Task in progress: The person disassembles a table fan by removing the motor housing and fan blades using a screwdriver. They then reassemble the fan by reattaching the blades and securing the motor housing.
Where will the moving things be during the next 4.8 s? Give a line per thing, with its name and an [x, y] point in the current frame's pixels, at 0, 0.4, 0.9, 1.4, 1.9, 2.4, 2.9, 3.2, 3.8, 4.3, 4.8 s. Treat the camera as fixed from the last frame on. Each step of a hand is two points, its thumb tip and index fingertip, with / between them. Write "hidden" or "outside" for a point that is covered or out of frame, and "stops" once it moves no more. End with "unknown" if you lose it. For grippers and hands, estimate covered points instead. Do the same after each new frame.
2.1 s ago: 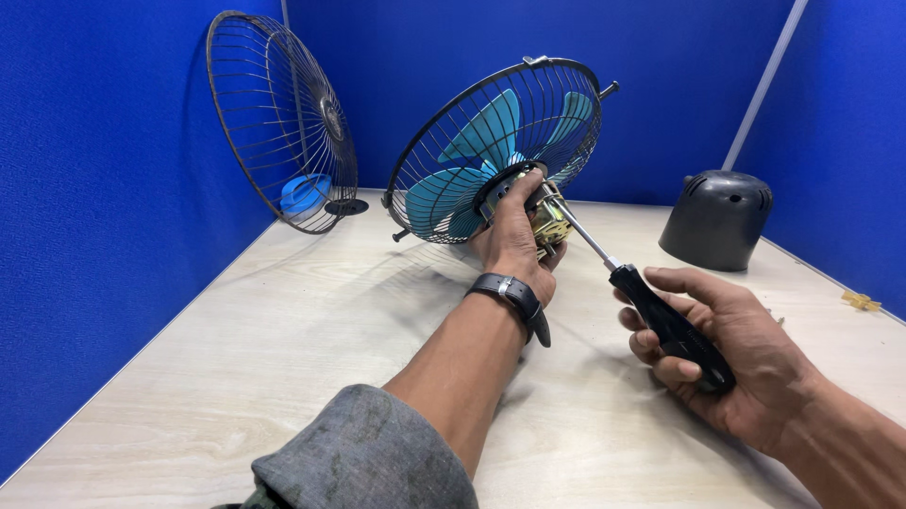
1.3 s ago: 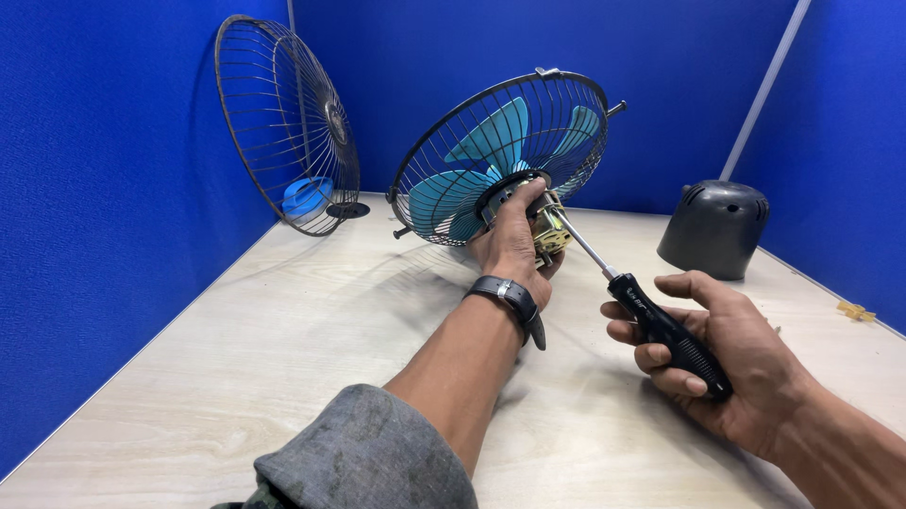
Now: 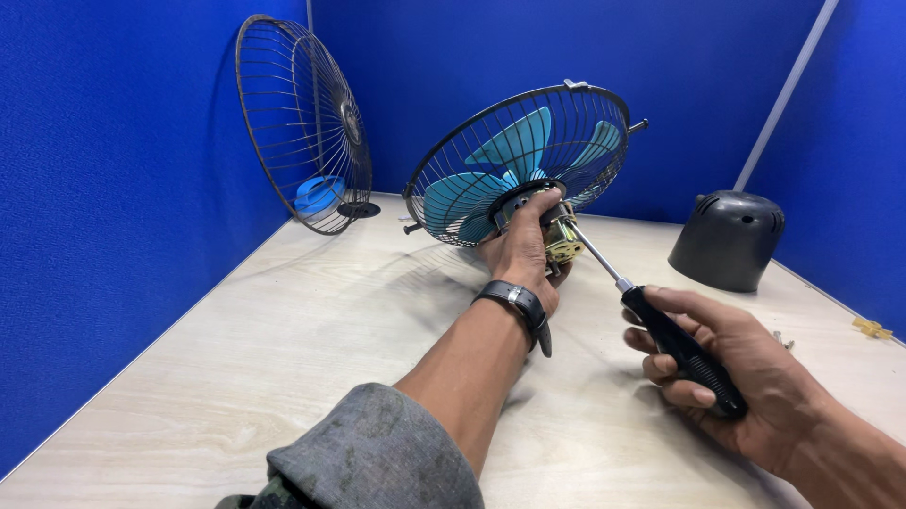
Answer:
left hand: [559, 191]/[546, 207] [553, 189]/[535, 206] [553, 193]/[525, 212] [554, 192]/[523, 205] [550, 194]/[518, 212] [552, 189]/[522, 209] [553, 190]/[526, 206] [554, 192]/[511, 221] [557, 190]/[540, 205] [560, 192]/[524, 204] [560, 191]/[540, 204]
right hand: [657, 287]/[636, 330] [654, 290]/[622, 319] [667, 303]/[632, 335] [658, 299]/[643, 332] [666, 312]/[653, 337] [662, 294]/[622, 323] [657, 294]/[634, 338] [656, 293]/[622, 326] [658, 290]/[621, 322] [660, 289]/[625, 328] [661, 294]/[632, 326]

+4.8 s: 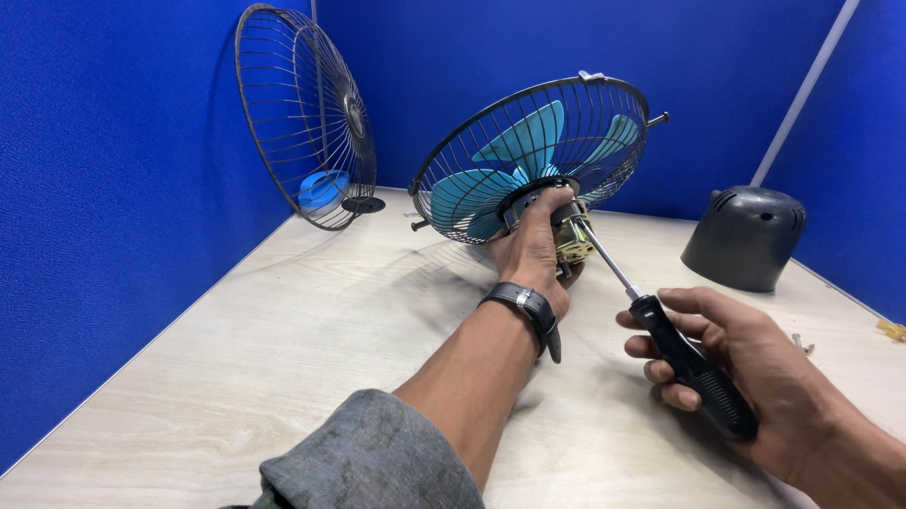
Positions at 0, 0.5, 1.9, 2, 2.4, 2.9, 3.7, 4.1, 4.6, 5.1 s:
fan head with teal blades, wire guard and motor: [532, 171] [526, 168] [526, 171] [525, 170] [529, 172] [528, 173] [514, 172] [513, 172] [519, 168] [522, 172]
left hand: [570, 190]/[549, 203] [563, 188]/[548, 201] [566, 192]/[523, 204] [566, 191]/[523, 203] [571, 192]/[539, 201] [571, 193]/[530, 205] [556, 192]/[505, 213] [556, 191]/[515, 205] [556, 183]/[524, 204] [559, 191]/[545, 204]
right hand: [674, 297]/[643, 329] [643, 306]/[638, 324] [645, 308]/[639, 317] [637, 311]/[633, 318] [649, 298]/[636, 336] [638, 312]/[628, 315] [648, 322]/[669, 313] [639, 320]/[664, 306] [580, 224]/[575, 226] [583, 230]/[577, 229]

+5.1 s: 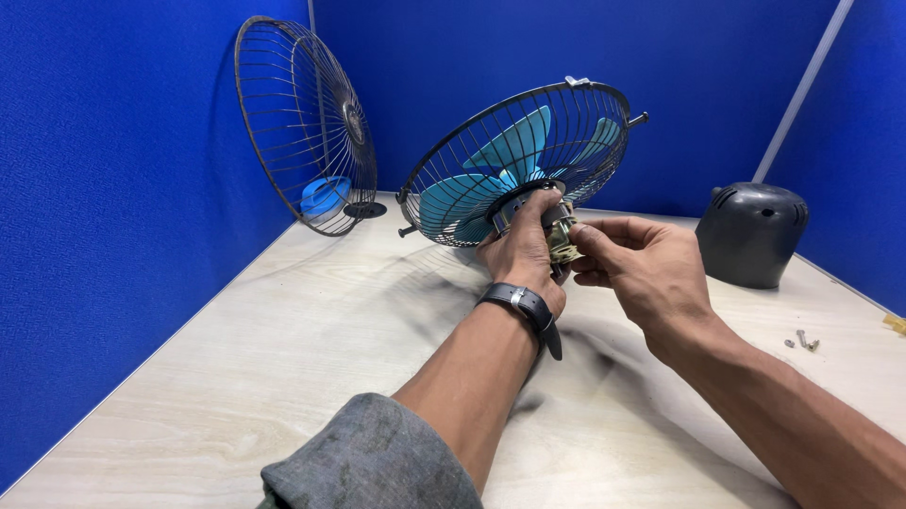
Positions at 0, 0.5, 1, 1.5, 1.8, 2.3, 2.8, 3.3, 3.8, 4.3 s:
fan head with teal blades, wire guard and motor: [518, 174] [519, 177] [556, 180] [598, 182] [605, 182] [563, 178] [515, 169] [527, 177] [539, 184] [549, 180]
brass-coloured motor end cover: [562, 247] [568, 246] [602, 252] [641, 259] [649, 260] [603, 252] [547, 245] [548, 256] [550, 262] [559, 260]
long silver screw: hidden [584, 251] [645, 263] [733, 318] [739, 335] stops
left hand: [555, 192]/[541, 205] [562, 197]/[516, 219] [600, 209]/[532, 235] [646, 220]/[563, 236] [655, 221]/[570, 237] [607, 208]/[538, 226] [546, 197]/[496, 216] [536, 201]/[511, 218] [543, 205]/[528, 226] [552, 205]/[510, 228]
right hand: [579, 230]/[573, 230] [600, 250]/[592, 255] [661, 270]/[658, 270] [747, 330]/[754, 333] [754, 342]/[762, 343] [711, 280]/[708, 279] [591, 223]/[582, 219] [563, 228]/[553, 210] [566, 235]/[562, 230] [581, 214]/[572, 226]

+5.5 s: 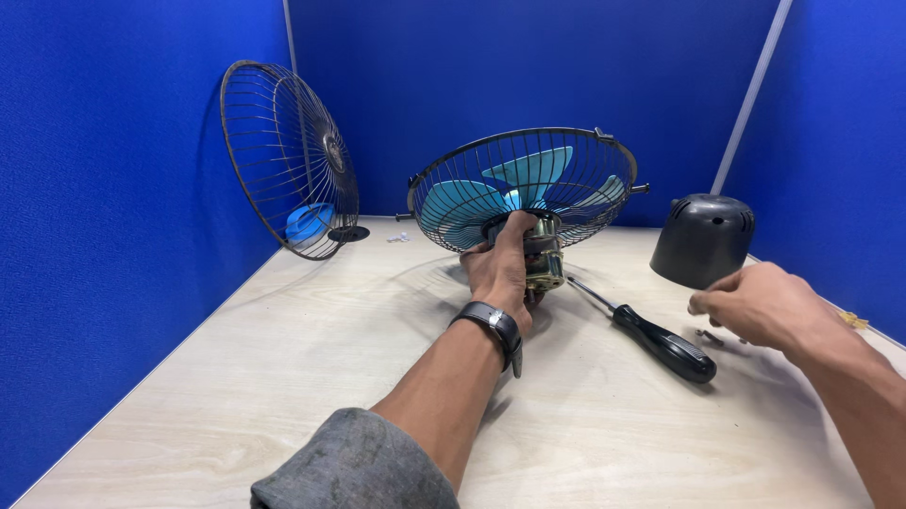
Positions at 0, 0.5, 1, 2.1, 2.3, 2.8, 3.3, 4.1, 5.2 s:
fan head with teal blades, wire guard and motor: [521, 197] [515, 195] [505, 190] [519, 181] [523, 172] [522, 169] [524, 166] [507, 184] [502, 179]
brass-coloured motor end cover: [544, 270] [539, 266] [538, 255] [541, 246] [547, 238] [557, 235] [561, 235] [553, 245] [546, 246]
left hand: [531, 221]/[495, 242] [524, 214]/[492, 244] [510, 203]/[520, 223] [478, 214]/[500, 233] [482, 220]/[501, 230] [507, 196]/[532, 203] [505, 214]/[525, 224] [503, 220]/[544, 230] [514, 188]/[545, 201]
right hand: [694, 306]/[701, 311] [550, 248]/[566, 236] [522, 252]/[523, 259] [561, 227]/[551, 255] [572, 216]/[548, 255] [594, 207]/[535, 267] [603, 210]/[535, 267] [600, 221]/[529, 291] [554, 233]/[550, 248]

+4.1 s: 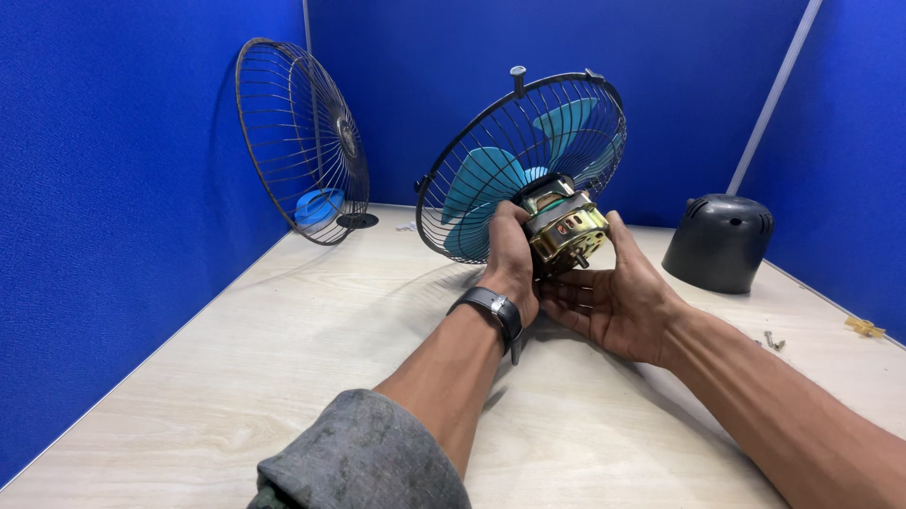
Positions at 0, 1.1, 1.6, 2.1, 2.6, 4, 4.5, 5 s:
fan head with teal blades, wire guard and motor: [525, 173] [521, 167] [515, 163] [514, 163] [512, 162] [481, 161] stops
brass-coloured motor end cover: [569, 238] [563, 238] [560, 240] [560, 246] [562, 251] [556, 271] [558, 280] [568, 296]
left hand: [520, 210]/[561, 222] [534, 176]/[563, 192] [529, 171]/[562, 187] [529, 172]/[559, 190] [528, 173]/[554, 193] [503, 169]/[518, 194] [498, 165]/[515, 195] [494, 165]/[509, 195]
right hand: [619, 214]/[542, 283] [573, 223]/[566, 240] [571, 225]/[561, 242] [568, 235]/[571, 249] [567, 242]/[575, 253] [566, 260]/[560, 271] [563, 285]/[574, 273] [566, 309]/[587, 269]

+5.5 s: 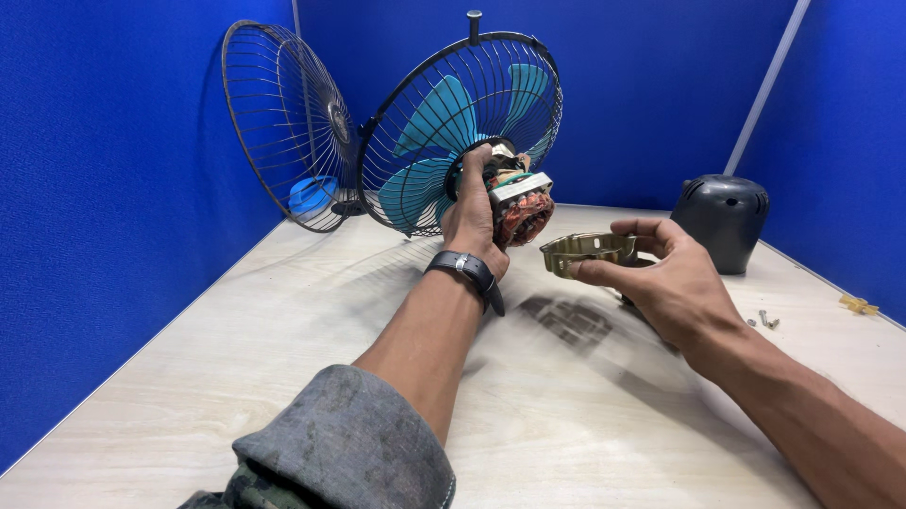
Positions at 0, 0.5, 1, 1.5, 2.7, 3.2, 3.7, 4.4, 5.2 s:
fan head with teal blades, wire guard and motor: [464, 141] [495, 147] [497, 145] [479, 144] [495, 144] [501, 145] [511, 153] [521, 167] [533, 179]
brass-coloured motor end cover: [589, 253] [635, 234] [655, 261] [656, 267] [669, 267] stops
left hand: [482, 146]/[497, 174] [529, 155]/[533, 179] [529, 153]/[532, 179] [506, 148]/[515, 174] [518, 145]/[534, 177] [525, 152]/[535, 184] [545, 167]/[539, 190] [552, 182]/[546, 200] [556, 205]/[543, 210]
right hand: [584, 276]/[618, 236] [618, 252]/[666, 224] [637, 282]/[689, 249] [639, 286]/[700, 241] [531, 226]/[574, 195] [546, 212]/[576, 208] [529, 241]/[561, 228] [539, 245]/[551, 243] [523, 279]/[544, 261]

